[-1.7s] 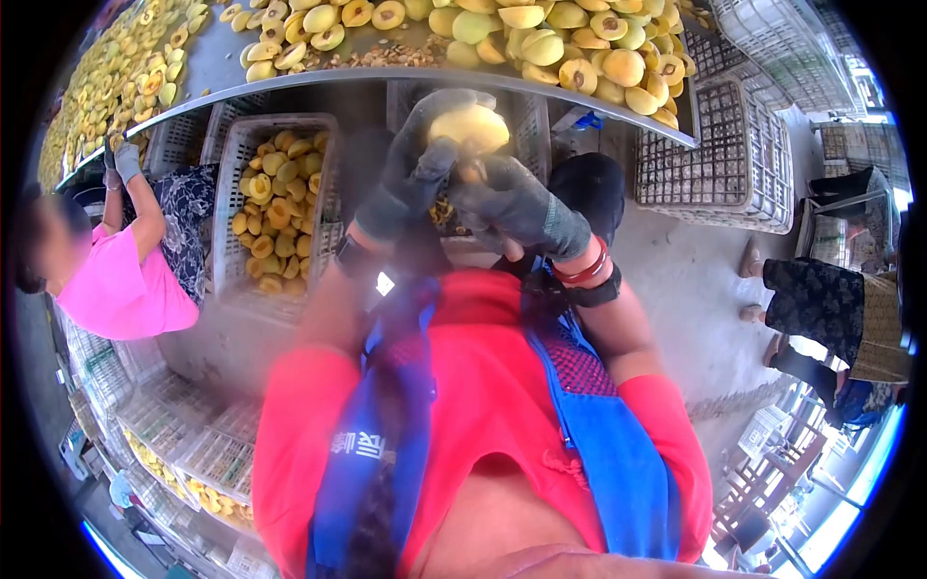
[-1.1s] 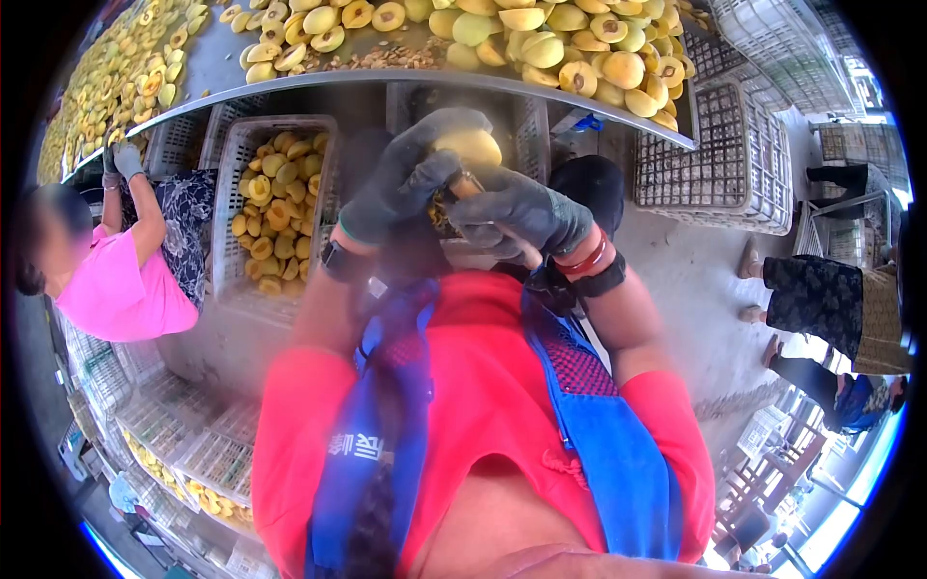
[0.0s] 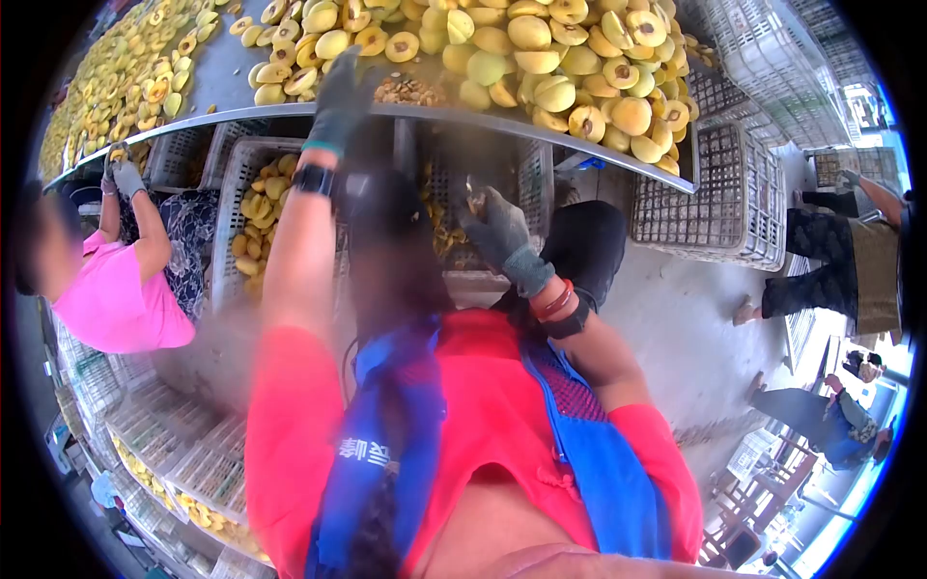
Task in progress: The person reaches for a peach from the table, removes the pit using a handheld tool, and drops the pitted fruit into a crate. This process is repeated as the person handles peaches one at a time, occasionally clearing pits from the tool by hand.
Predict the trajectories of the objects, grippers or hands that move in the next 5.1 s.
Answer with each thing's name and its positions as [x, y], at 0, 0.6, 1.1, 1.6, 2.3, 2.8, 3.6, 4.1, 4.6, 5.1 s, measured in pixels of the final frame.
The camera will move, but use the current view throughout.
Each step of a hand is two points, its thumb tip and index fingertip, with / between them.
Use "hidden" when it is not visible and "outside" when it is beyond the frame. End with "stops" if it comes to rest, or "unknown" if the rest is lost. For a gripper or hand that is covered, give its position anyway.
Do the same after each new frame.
wooden-handled pitting tool: [474, 200] [483, 193] [493, 174] [493, 198] [484, 216] [465, 228] [469, 216] [479, 204] [485, 167] [495, 186]
yellow peach half: [401, 46] [415, 55] [464, 122] [480, 172] [478, 180] [461, 192] hidden hidden hidden hidden
yellow peach half: [371, 41] [371, 41] [371, 41] [371, 41] [371, 41] [371, 41] [371, 41] [389, 38] [439, 89] [482, 156]
left hand: [373, 68]/[359, 45] [420, 61]/[399, 43] [460, 125]/[459, 99] [470, 167]/[465, 142] [464, 174]/[463, 146] [447, 186]/[455, 157] [370, 49]/[353, 43] [391, 42]/[364, 35] [437, 90]/[424, 63] [475, 162]/[472, 130]
right hand: [462, 209]/[475, 204] [470, 197]/[484, 193] [475, 186]/[490, 176] [473, 211]/[485, 201] [468, 236]/[470, 246] [454, 252]/[456, 260] [458, 233]/[465, 242] [468, 219]/[472, 225] [471, 183]/[487, 172] [475, 197]/[493, 184]

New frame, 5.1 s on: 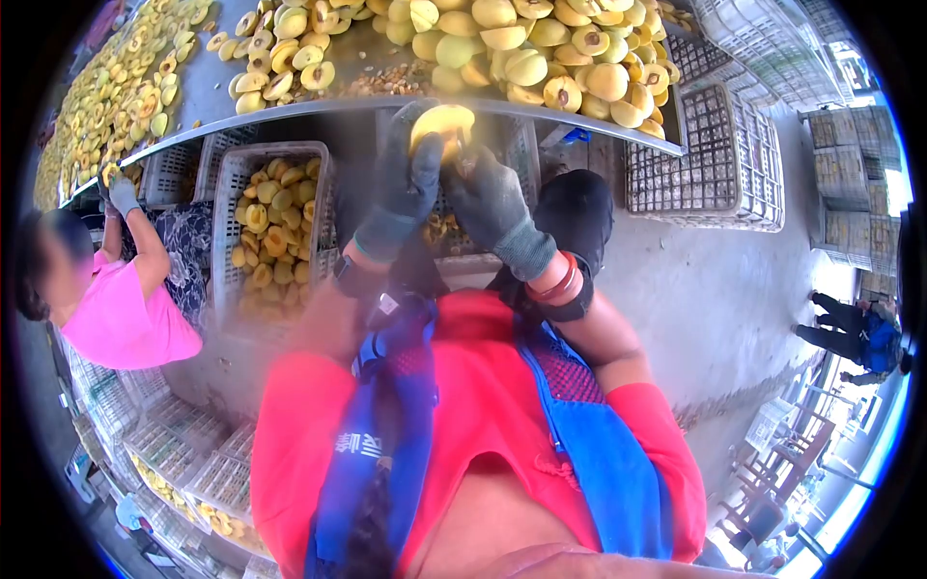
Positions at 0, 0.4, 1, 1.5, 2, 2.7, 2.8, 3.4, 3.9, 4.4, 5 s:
wooden-handled pitting tool: [462, 159] [451, 188] [457, 197] [445, 195] [443, 169] [457, 176] [459, 177] [455, 195] [450, 213] [455, 183] [475, 157]
yellow peach half: [443, 130] [446, 152] hidden hidden hidden hidden hidden hidden hidden hidden hidden
yellow peach half: [317, 75] [317, 75] [317, 75] [319, 73] [361, 72] [438, 141] [443, 145] [448, 158] [328, 146] hidden hidden
yellow peach half: [307, 58] [307, 58] [307, 58] [307, 58] [307, 58] [307, 58] [307, 58] [307, 58] [307, 58] [307, 58] [366, 66]
left hand: [435, 137]/[432, 107] [437, 147]/[442, 116] [251, 163]/[236, 162] [325, 69]/[301, 79] [363, 68]/[345, 54] [433, 139]/[430, 112] [430, 141]/[431, 114] [441, 153]/[443, 127] [332, 145]/[314, 126] [324, 71]/[302, 57] [370, 59]/[367, 55]
right hand: [443, 172]/[461, 158] [441, 213]/[442, 223] [446, 219]/[456, 223] [434, 211]/[446, 218] [432, 182]/[448, 175] [443, 191]/[449, 180] [443, 196]/[449, 186] [445, 220]/[445, 225] [442, 232]/[446, 246] [443, 195]/[453, 201] [454, 171]/[466, 161]

